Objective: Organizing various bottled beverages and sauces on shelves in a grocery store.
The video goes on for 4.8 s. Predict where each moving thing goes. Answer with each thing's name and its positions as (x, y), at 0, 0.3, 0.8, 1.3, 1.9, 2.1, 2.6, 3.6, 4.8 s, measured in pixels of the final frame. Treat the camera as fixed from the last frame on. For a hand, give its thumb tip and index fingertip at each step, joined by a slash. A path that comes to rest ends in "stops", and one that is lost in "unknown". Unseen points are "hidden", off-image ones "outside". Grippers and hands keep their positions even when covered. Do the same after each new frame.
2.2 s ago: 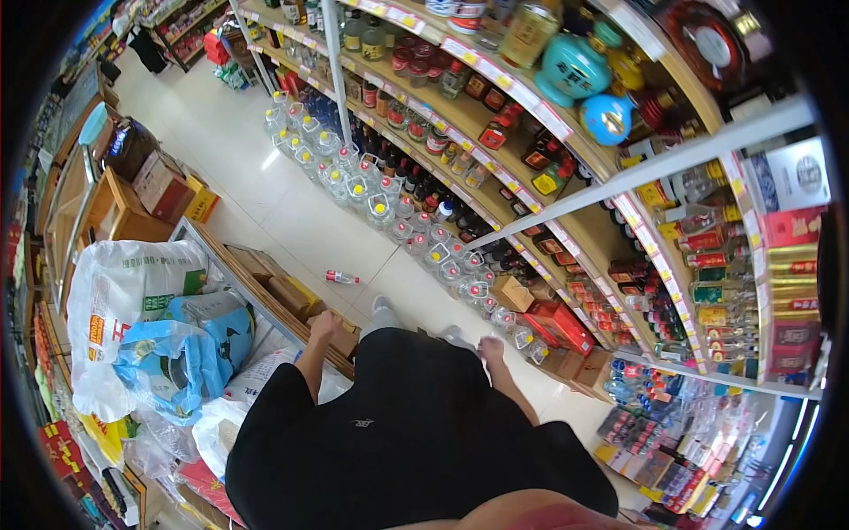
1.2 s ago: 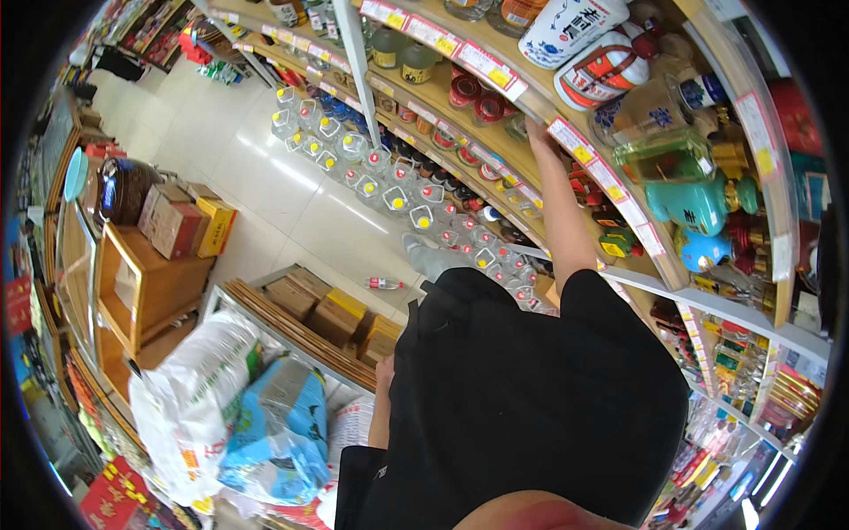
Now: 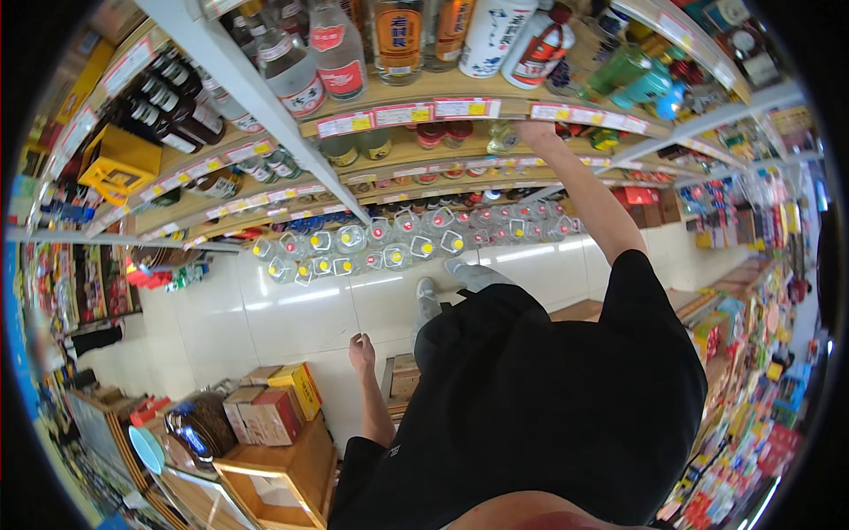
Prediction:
clear glass bottle with red cap: (504, 135) (515, 167) (570, 228) (630, 146) (595, 134) (593, 143) (595, 136) (606, 141) hidden
left hand: (366, 331)/(360, 333) (411, 291)/(398, 282) (592, 259)/(589, 203) (664, 172)/(660, 153) (611, 151)/(616, 142) (614, 151)/(609, 145) (630, 154)/(619, 140) (639, 164)/(629, 139) (461, 243)/(439, 239)
right hand: (504, 108)/(512, 96) (528, 149)/(543, 147) (601, 214)/(612, 216) (666, 158)/(666, 155) (645, 152)/(639, 131) (629, 157)/(642, 135) (660, 148)/(671, 140) (594, 299)/(592, 299) (589, 298)/(586, 302)

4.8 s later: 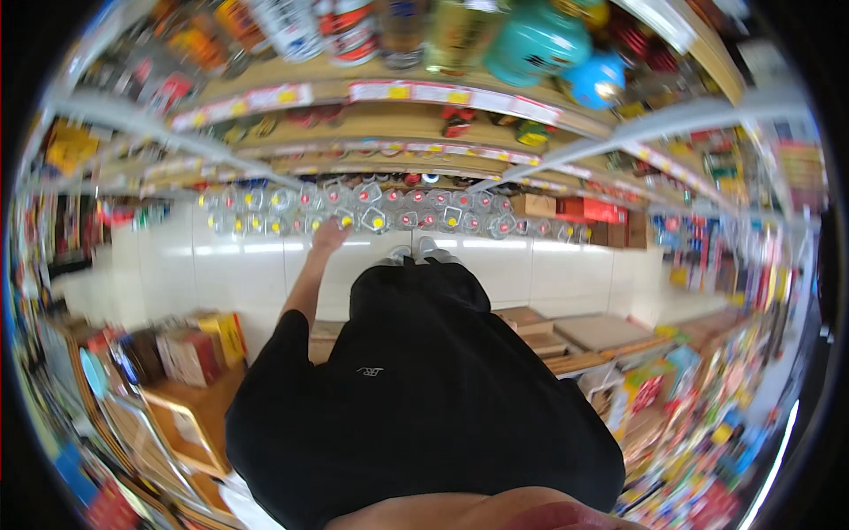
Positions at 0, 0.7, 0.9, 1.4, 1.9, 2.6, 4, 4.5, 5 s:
left hand: (355, 226)/(339, 218) (404, 357)/(411, 362) (411, 351)/(418, 354) (294, 314)/(296, 314) (309, 331)/(317, 334) (285, 156)/(281, 144) (294, 99)/(302, 72) (296, 101)/(297, 73) (267, 97)/(268, 80)
right hand: (501, 311)/(497, 314) (402, 225)/(400, 216) (384, 219)/(380, 207) (359, 104)/(366, 83) (340, 77)/(358, 59) (351, 87)/(372, 70) (309, 111)/(342, 84) (310, 117)/(334, 91) (310, 116)/(328, 94)

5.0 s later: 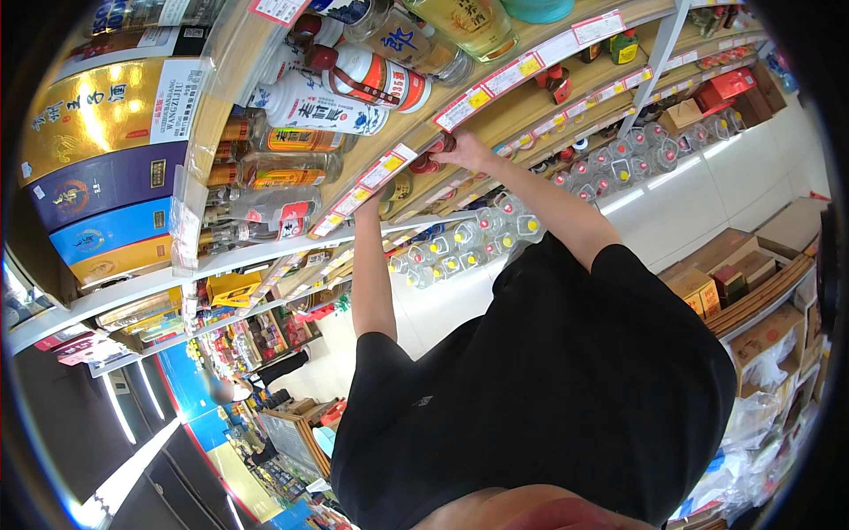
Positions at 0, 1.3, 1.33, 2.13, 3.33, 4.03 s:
small red-lidded glass jar: (442, 143) hidden hidden (486, 243) (656, 24) hidden
small red-lidded glass jar: (422, 163) hidden hidden (433, 235) (663, 75) hidden
left hand: (381, 166)/(372, 152) (424, 165)/(403, 164) (427, 164)/(406, 163) (458, 228)/(440, 216) (694, 80)/(683, 58) (646, 2)/(629, 7)
right hand: (428, 160)/(429, 132) (428, 170)/(430, 144) (430, 168)/(432, 142) (474, 258)/(483, 229) (671, 28)/(668, 12) (634, 1)/outside

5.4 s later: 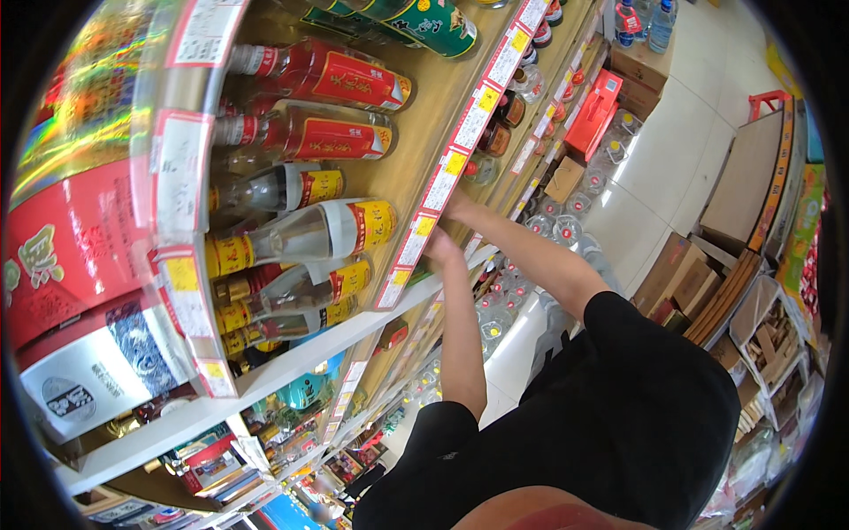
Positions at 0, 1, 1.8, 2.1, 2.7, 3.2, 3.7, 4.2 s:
left hand: (420, 208)/(409, 209) (492, 349)/(484, 345) (530, 386)/(530, 383) (546, 421)/(552, 421) (547, 422)/(556, 417) (509, 451)/(516, 448) (482, 448)/(488, 444) (498, 442)/(504, 439)
right hand: (415, 198)/(413, 170) (611, 253)/(610, 259) (586, 290)/(591, 283) (599, 313)/(603, 306) (489, 356)/(495, 348) (440, 376)/(444, 371) (479, 367)/(486, 361) (490, 416)/(494, 409)

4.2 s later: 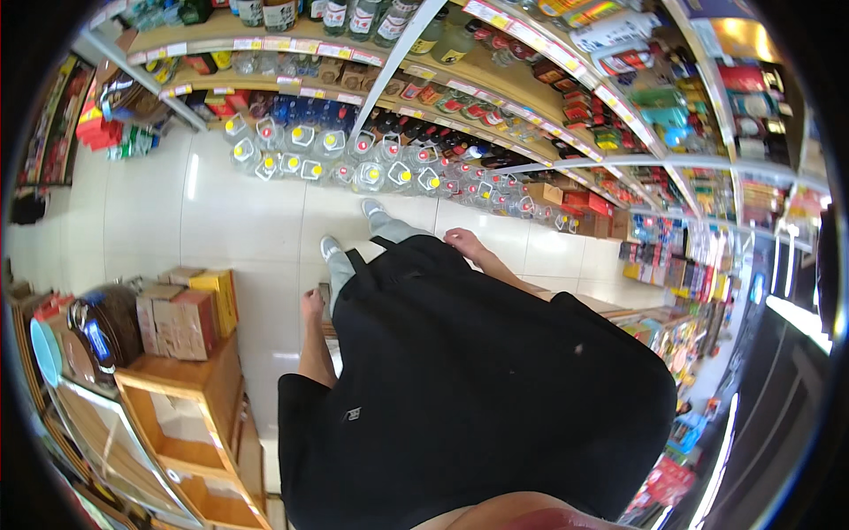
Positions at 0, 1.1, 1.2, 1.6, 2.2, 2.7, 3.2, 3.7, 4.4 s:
frosted bottle with yellow label and black cap: (454, 45) (454, 45) (454, 45) (454, 45) (430, 50) (459, 57) (520, 214) (558, 269) (591, 283)
frosted bottle with yellow label and black cap: (427, 36) (427, 36) (427, 36) (427, 36) (423, 38) (399, 42) (456, 51) (550, 165) (631, 201)
left hand: (312, 287)/(312, 290) (296, 297)/(299, 302) (293, 302)/(296, 308) (289, 274)/(288, 280) (435, 37)/(434, 21) (405, 32)/(404, 27) (456, 54)/(462, 42) (554, 160)/(560, 152) (636, 196)/(641, 189)
right hand: (443, 236)/(442, 234) (451, 275)/(453, 271) (450, 273)/(454, 270) (472, 184)/(473, 180) (418, 29)/(429, 16) (446, 63)/(457, 50) (509, 207)/(518, 207) (554, 270)/(557, 272) (590, 287)/(592, 288)

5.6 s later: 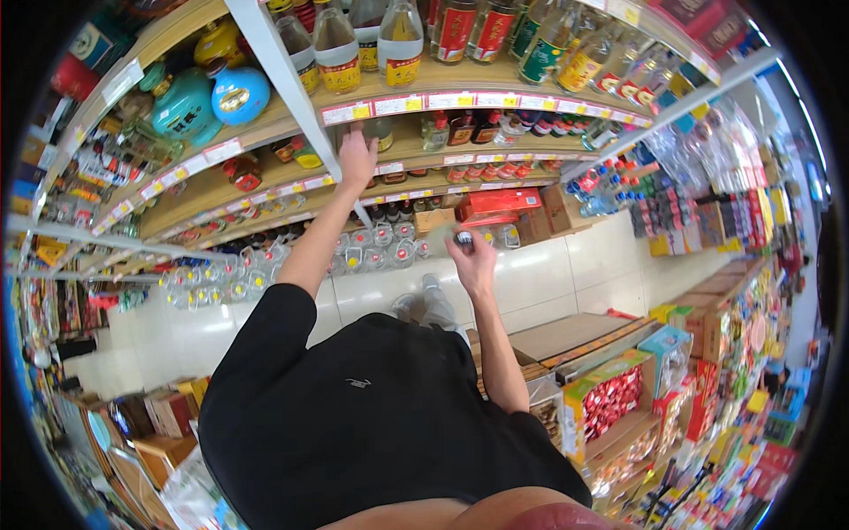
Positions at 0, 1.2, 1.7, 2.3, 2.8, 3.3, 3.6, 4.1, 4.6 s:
frosted bottle with yellow label and black cap: (448, 240) (414, 136) (429, 126) (432, 126) hidden hidden hidden hidden hidden
left hand: (375, 139)/(364, 127) (353, 369)/(352, 362) (302, 368)/(302, 363) (299, 391)/(300, 386) (252, 392)/(254, 388) (203, 375)/(207, 371) (197, 360)/(200, 357) (173, 350)/(176, 348) (169, 354)/(173, 354)
right hand: (449, 242)/(456, 233) (410, 113)/(417, 100) (418, 123)/(438, 116) (429, 124)/(459, 101) (397, 195)/(406, 184) (283, 284)/(285, 280) (265, 279)/(269, 277) (196, 266)/(200, 263) (139, 201)/(142, 183)

